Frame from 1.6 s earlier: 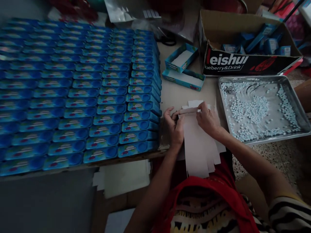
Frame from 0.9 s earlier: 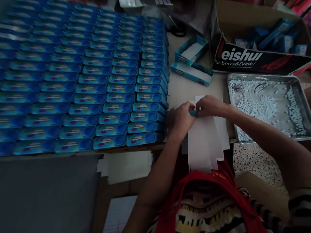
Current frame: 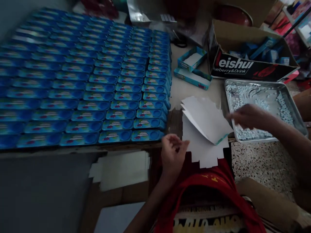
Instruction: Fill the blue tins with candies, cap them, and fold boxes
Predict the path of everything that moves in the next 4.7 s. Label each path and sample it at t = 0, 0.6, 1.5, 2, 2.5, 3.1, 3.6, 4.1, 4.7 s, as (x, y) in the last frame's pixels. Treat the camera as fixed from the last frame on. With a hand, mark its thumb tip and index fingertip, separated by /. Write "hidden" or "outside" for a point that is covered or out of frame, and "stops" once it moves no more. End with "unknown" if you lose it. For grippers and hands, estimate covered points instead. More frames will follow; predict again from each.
blue and white folding box: (207, 120) (208, 136) (207, 141) (206, 142) (205, 124) (202, 122) (200, 121) (201, 130) (199, 123)
left hand: (186, 137)/(178, 134) (198, 132)/(194, 114) (198, 118)/(199, 122) (192, 129)/(193, 126) (202, 132)/(201, 133) (203, 136)/(199, 129) (199, 132)/(196, 133) (203, 111)/(205, 113) (197, 135)/(197, 129)
right hand: (222, 118)/(234, 125) (216, 128)/(209, 117) (209, 119)/(210, 121) unknown

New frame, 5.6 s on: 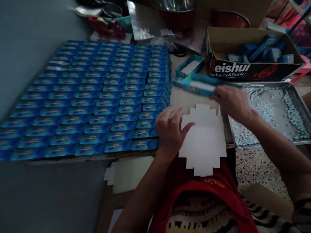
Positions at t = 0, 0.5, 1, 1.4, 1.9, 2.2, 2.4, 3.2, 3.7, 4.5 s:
blue and white folding box: (204, 86) (198, 55) stops
blue and white folding box: (203, 140) (203, 140) (202, 141) (206, 136) (204, 136) (211, 139) (213, 143) (199, 135) (205, 139) (202, 141)
stack of white box blanks: (203, 140) (203, 140) (203, 140) (203, 140) (203, 140) (206, 142) (208, 144) (205, 140) (205, 137) (205, 137)
left hand: (194, 123)/(184, 110) (190, 116)/(189, 109) (186, 112)/(187, 115) (191, 108)/(187, 110) (188, 110)/(181, 102) (188, 117)/(191, 110) (194, 128)/(197, 114) (187, 118)/(190, 104) (188, 117)/(197, 118) (193, 115)/(194, 120)
right hand: (210, 95)/(213, 95) (208, 108)/(210, 105) (217, 121)/(216, 112) (212, 113)/(212, 100) (218, 115)/(214, 116) (229, 109)/(226, 106) (224, 123)/(225, 105) (210, 114)/(206, 110) (209, 117)/(206, 120) (206, 113)/(205, 115)

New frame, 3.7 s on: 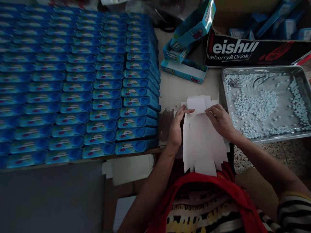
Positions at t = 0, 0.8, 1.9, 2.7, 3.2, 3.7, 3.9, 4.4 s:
blue and white folding box: (203, 136) (200, 138) (195, 141) (194, 137) (201, 144) (205, 148) stops
left hand: (183, 112)/(193, 112) (188, 109)/(190, 114) (189, 121)/(188, 108) unknown

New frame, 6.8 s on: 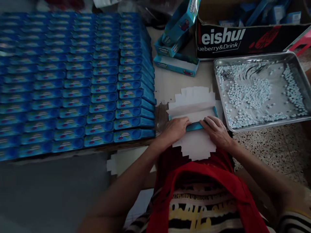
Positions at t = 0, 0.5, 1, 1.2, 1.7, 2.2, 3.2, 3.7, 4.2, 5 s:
blue and white folding box: (181, 21) (181, 21) (181, 21) (181, 21) (181, 21) (181, 21) (181, 21) outside (224, 6) (224, 6)
blue and white folding box: (193, 117) (193, 118) (197, 120) (193, 123) (188, 117) (189, 117) outside (217, 2) (217, 2) hidden
blue and white folding box: hidden hidden hidden hidden hidden (196, 128) (196, 128) (196, 128) (196, 128) (195, 120)
folded open blue box: (167, 47) (167, 47) (167, 47) (167, 47) (167, 47) (167, 47) (167, 43) (149, 10) hidden hidden
folded open blue box: (176, 64) (176, 64) (176, 64) (176, 64) (176, 64) (176, 64) (176, 64) (183, 37) hidden hidden
left hand: (189, 122)/(188, 127) (195, 129)/(189, 130) (186, 124)/(189, 130) (188, 112)/(190, 119) (182, 123)/(184, 119) (189, 130)/(185, 127) (172, 61)/(177, 60) (169, 48)/(170, 46) (200, 55)/(198, 50) (177, 92)/(172, 88)
right hand: (210, 129)/(199, 124) (199, 127)/(202, 126) (211, 124)/(202, 122) (212, 120)/(203, 124) (193, 119)/(192, 119) (195, 126)/(197, 124) outside outside (254, 69)/(251, 71) (212, 100)/(217, 86)

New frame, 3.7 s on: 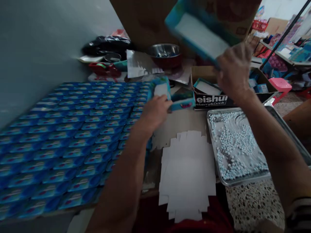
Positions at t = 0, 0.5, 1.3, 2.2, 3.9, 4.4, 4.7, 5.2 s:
blue and white folding box: (199, 34) (212, 79) stops
blue and white folding box: (187, 175) (187, 175) (184, 176) (183, 189) (179, 184) (189, 171) (186, 178) (182, 189)
left hand: (169, 109)/(170, 108) (191, 118)/(191, 113) (170, 146)/(166, 143) (173, 162)/(177, 155) (174, 158)/(169, 152) (162, 185)/(155, 177) unknown
right hand: (211, 69)/(216, 66) (234, 129)/(232, 130) (202, 151)/(207, 136) (195, 153)/(192, 156) (182, 152)/(181, 150) (195, 165)/(206, 164) unknown

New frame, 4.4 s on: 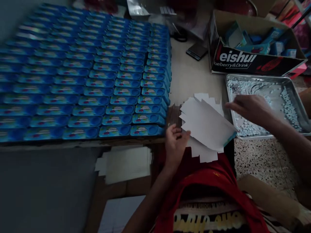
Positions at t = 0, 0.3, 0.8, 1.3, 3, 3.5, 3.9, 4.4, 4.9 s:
blue and white folding box: (209, 124) (207, 130) (203, 138) (204, 135) (207, 127) (208, 132) (208, 131) (203, 132) (204, 134)

